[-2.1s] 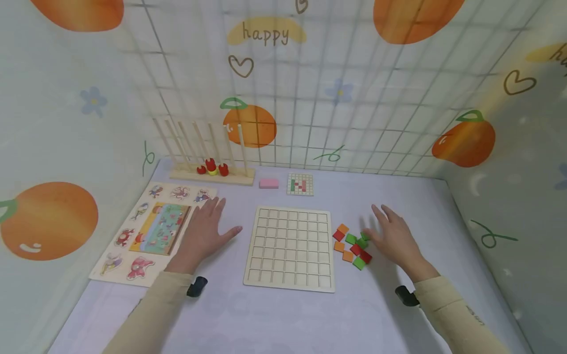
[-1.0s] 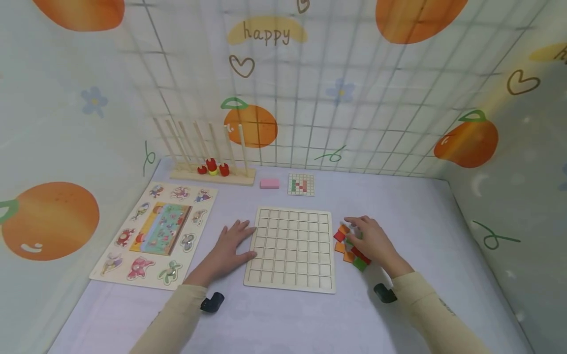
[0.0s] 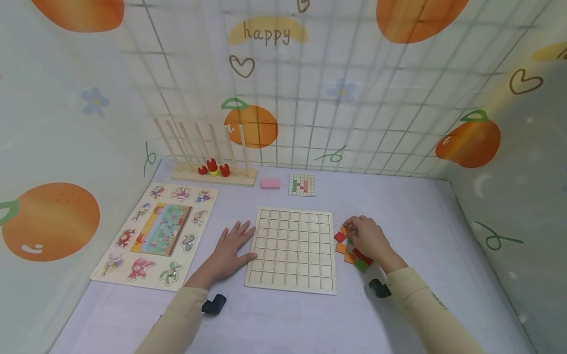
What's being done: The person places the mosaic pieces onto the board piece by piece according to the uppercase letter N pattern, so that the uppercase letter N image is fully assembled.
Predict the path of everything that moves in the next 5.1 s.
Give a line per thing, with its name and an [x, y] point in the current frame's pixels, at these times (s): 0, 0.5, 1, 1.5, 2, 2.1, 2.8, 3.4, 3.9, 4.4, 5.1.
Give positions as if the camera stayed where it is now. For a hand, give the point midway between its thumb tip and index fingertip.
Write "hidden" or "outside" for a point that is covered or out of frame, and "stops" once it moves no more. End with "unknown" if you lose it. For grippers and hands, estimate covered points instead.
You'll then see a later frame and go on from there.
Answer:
orange square mosaic tile: [345, 230] [345, 230] [345, 230] [345, 228] [344, 227] [343, 227] [330, 229] [319, 231] [310, 233] [304, 235] [303, 236]
right hand: [344, 231] [344, 230] [345, 230] [344, 227] [342, 225] [341, 225] [328, 228] [318, 230] [308, 232] [302, 233] [300, 237]

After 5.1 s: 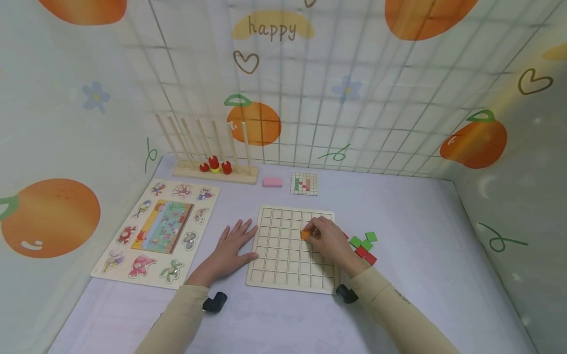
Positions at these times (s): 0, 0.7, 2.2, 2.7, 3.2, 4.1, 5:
right hand: [303, 236] [302, 237] [330, 239] [341, 245] [341, 247] [339, 249] [339, 245]

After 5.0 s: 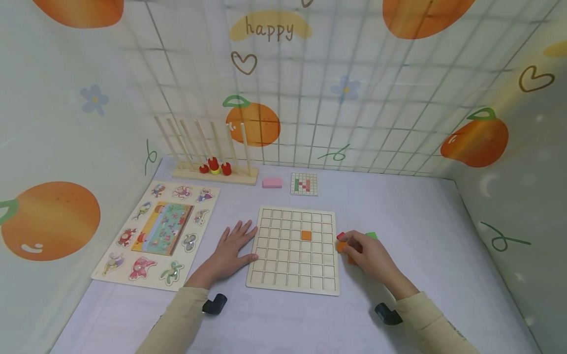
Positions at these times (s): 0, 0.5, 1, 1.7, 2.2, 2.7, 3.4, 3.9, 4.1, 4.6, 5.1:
orange square mosaic tile: [341, 246] [328, 243] [313, 243] [305, 246] stops
right hand: [339, 245] [327, 243] [312, 243] [303, 245] [303, 248] [303, 248] [305, 247] [321, 248] [330, 250] [346, 256] [348, 259]

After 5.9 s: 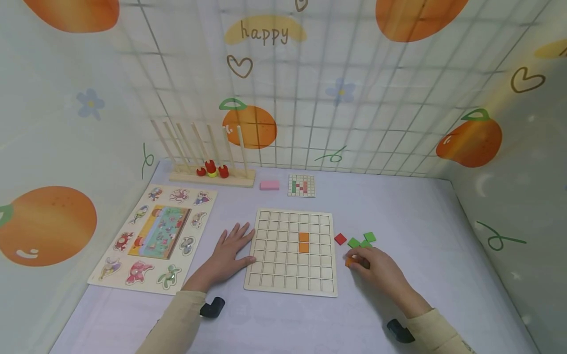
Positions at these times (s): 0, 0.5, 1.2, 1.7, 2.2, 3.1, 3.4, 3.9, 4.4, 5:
orange square mosaic tile: [350, 262] [345, 258] [320, 253] [307, 256] [303, 259] stops
right hand: [347, 262] [343, 257] [318, 253] [306, 257] [300, 259] [300, 261] [301, 261] [304, 261] [324, 260] [358, 257]

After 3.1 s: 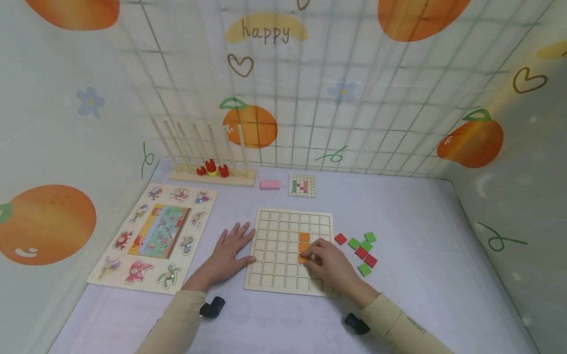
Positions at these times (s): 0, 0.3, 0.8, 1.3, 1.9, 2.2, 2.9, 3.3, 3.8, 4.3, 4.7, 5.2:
red square mosaic tile: [370, 261] [370, 261] [370, 261] [370, 261] [371, 259] [371, 259] [381, 254] [381, 254] [378, 252] [355, 251] [335, 255] [315, 263]
right hand: [300, 261] [301, 261] [304, 261] [324, 260] [359, 257] [365, 259] [378, 255] [378, 256] [375, 251] [354, 251] [334, 254] [313, 263]

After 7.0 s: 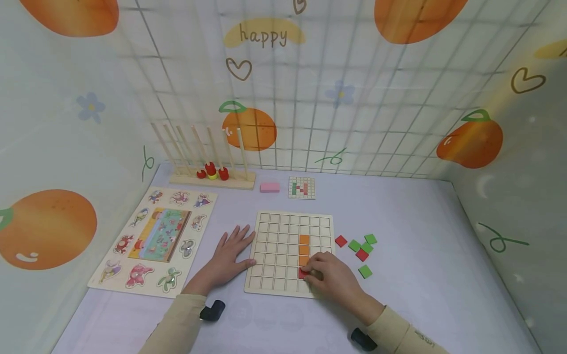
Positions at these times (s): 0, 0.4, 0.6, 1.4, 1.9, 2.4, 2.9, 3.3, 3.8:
right hand: [302, 274] [302, 274] [305, 272] [331, 253] [338, 241] [339, 240] [341, 246] stops

